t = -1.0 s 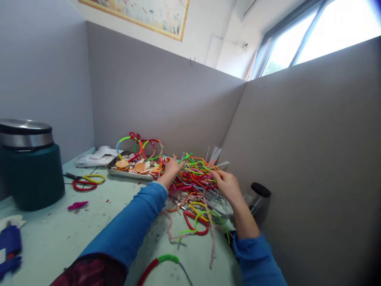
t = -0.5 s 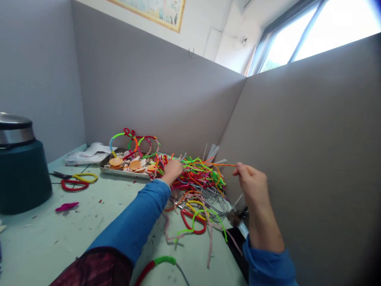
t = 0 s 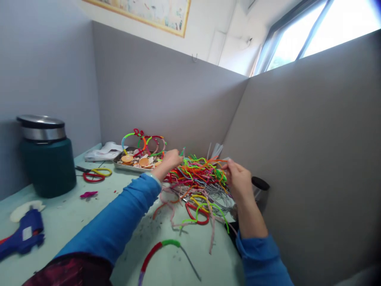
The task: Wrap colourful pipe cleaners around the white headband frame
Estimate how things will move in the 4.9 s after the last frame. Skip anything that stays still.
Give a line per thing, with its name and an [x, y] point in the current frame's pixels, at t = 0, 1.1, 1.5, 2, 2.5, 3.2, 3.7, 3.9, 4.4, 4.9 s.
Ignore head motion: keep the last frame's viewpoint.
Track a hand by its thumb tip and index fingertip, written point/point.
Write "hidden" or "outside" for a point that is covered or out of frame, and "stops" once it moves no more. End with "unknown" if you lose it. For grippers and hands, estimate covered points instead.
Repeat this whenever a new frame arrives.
orange pipe cleaner: [213, 161] [175, 205] [186, 204] [184, 199] [183, 198] [194, 216] [196, 247] [195, 242] [204, 208] [184, 193]
left hand: [185, 157]/[182, 158] [164, 212]/[164, 212] [166, 217]/[165, 219] [155, 206]/[154, 209] [148, 197]/[145, 199] [160, 209]/[157, 210] [166, 220]/[164, 217] [163, 215]/[162, 215] [166, 226]/[169, 223] [161, 219]/[157, 228]
right hand: [229, 159]/[224, 169] [193, 205]/[192, 202] [206, 193]/[208, 195] [215, 191]/[216, 195] [215, 191]/[215, 194] [178, 215]/[174, 203] [172, 215]/[171, 228] [169, 217]/[167, 228] [177, 209]/[175, 219] [184, 201]/[181, 209]

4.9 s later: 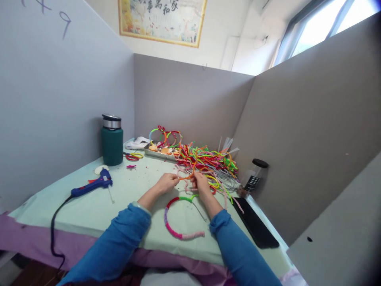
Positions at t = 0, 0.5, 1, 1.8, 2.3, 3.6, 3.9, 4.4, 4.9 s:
orange pipe cleaner: [195, 165] [191, 178] [195, 183] [173, 191] [171, 192] [190, 178] [183, 178] [185, 177] [201, 171]
left hand: [178, 181]/[175, 186] [186, 184]/[182, 189] [189, 196]/[183, 201] [182, 175]/[179, 178] [183, 177]/[179, 180] [183, 184]/[180, 188] [179, 174]/[177, 178] [182, 175]/[181, 178] [184, 180]/[183, 184]
right hand: [194, 171]/[192, 178] [185, 176]/[184, 183] [203, 168]/[204, 174] [178, 185]/[181, 192] [188, 175]/[188, 177] [222, 165]/[222, 170] [200, 173]/[202, 176] [194, 176]/[192, 175] [191, 173]/[191, 181]

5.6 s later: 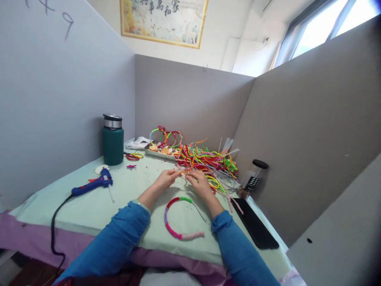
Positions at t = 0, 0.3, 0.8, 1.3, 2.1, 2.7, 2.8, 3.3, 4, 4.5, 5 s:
orange pipe cleaner: [194, 158] [186, 162] [198, 164] [198, 168] [195, 171] [196, 171] [196, 171] [198, 170] [200, 176] [204, 173] [202, 187]
headband partly wrapped in pink, red and green: [166, 216] [166, 216] [166, 216] [165, 214] [163, 208] [162, 209] [162, 209] [165, 209] [170, 206] [172, 204] [170, 201]
left hand: [182, 172]/[181, 178] [186, 179]/[183, 183] [189, 187]/[186, 188] [188, 193]/[189, 194] [187, 183]/[181, 188] [186, 187]/[183, 191] [187, 187]/[184, 191] [187, 182]/[186, 186] [187, 179]/[188, 178] [183, 173]/[182, 174] [180, 172]/[177, 175]
right hand: [186, 178]/[185, 178] [186, 175]/[186, 180] [191, 173]/[194, 180] [195, 171]/[196, 178] [190, 176]/[192, 183] [188, 177]/[191, 183] [189, 176]/[193, 183] [193, 173]/[195, 179] [189, 176]/[189, 179] [193, 172]/[191, 173] [186, 178]/[183, 176]

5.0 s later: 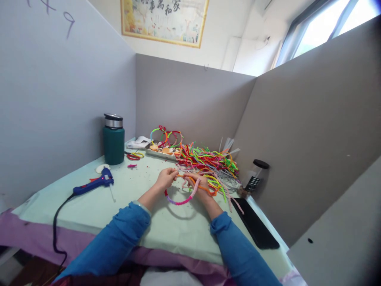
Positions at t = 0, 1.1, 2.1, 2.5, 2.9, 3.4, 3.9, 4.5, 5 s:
orange pipe cleaner: [202, 187] [202, 171] [205, 178] [207, 180] [208, 182] [209, 175] [210, 172] [203, 176] [202, 172]
headband partly wrapped in pink, red and green: [170, 200] [166, 205] [165, 209] [164, 209] [164, 211] [165, 211] [165, 211] [166, 210] [169, 209]
left hand: [180, 172]/[178, 175] [186, 180]/[181, 183] [190, 183]/[183, 186] [188, 186]/[184, 188] [188, 187]/[186, 189] [188, 187]/[186, 187] [189, 185]/[185, 187] [188, 183]/[185, 185] [187, 179]/[187, 179]
right hand: [186, 177]/[183, 176] [196, 172]/[193, 176] [188, 180]/[188, 184] [188, 184]/[188, 187] [185, 180]/[188, 183] stops

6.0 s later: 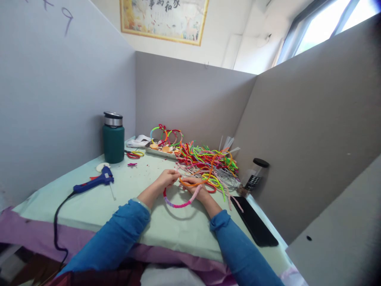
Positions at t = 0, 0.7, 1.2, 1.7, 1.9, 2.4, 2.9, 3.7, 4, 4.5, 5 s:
orange pipe cleaner: [195, 184] [193, 173] [196, 171] [198, 171] [199, 174] [199, 174] [199, 176] [192, 187] [195, 193] [198, 172] [192, 174]
headband partly wrapped in pink, red and green: [169, 203] [166, 205] [166, 207] [163, 209] [163, 212] [164, 212] [171, 206] [175, 195] [175, 198] [171, 202] [171, 198]
left hand: [184, 175]/[179, 178] [187, 180]/[183, 182] [187, 179]/[184, 182] [186, 181]/[182, 182] [187, 181]/[182, 184] [189, 182]/[186, 186] [184, 173]/[182, 173] [177, 165]/[172, 169] [179, 168]/[174, 171] [181, 172]/[177, 175] [186, 173]/[181, 177]
right hand: [182, 184]/[180, 185] [184, 178]/[186, 180] [184, 177]/[185, 179] [189, 174]/[187, 174] [191, 172]/[188, 175] [191, 172]/[190, 177] [188, 175]/[192, 182] [192, 181]/[190, 182] [189, 179]/[187, 175] [192, 172]/[191, 176] [194, 173]/[193, 175]

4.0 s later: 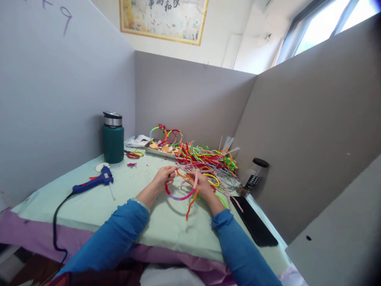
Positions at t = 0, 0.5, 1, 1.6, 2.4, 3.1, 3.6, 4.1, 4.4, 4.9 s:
orange pipe cleaner: [195, 193] [198, 172] [192, 174] [193, 179] [191, 177] [192, 173] [191, 177] [189, 175] [192, 175] [193, 176]
headband partly wrapped in pink, red and green: [174, 198] [171, 202] [171, 198] [164, 209] [164, 213] [171, 209] [173, 207] [176, 204] [175, 201] [174, 201]
left hand: [179, 168]/[174, 171] [181, 172]/[177, 175] [186, 173]/[181, 177] [192, 187]/[187, 190] [192, 189]/[184, 190] [191, 178]/[185, 182] [190, 178]/[188, 174] [187, 171]/[186, 172] [185, 168]/[181, 173] [184, 171]/[180, 176]
right hand: [189, 179]/[187, 175] [192, 172]/[191, 176] [194, 173]/[193, 175] [194, 172]/[195, 175] [187, 180]/[191, 185] [189, 175]/[190, 178] [190, 173]/[190, 174] [189, 175]/[191, 176] [186, 176]/[185, 177] [186, 177]/[183, 177]

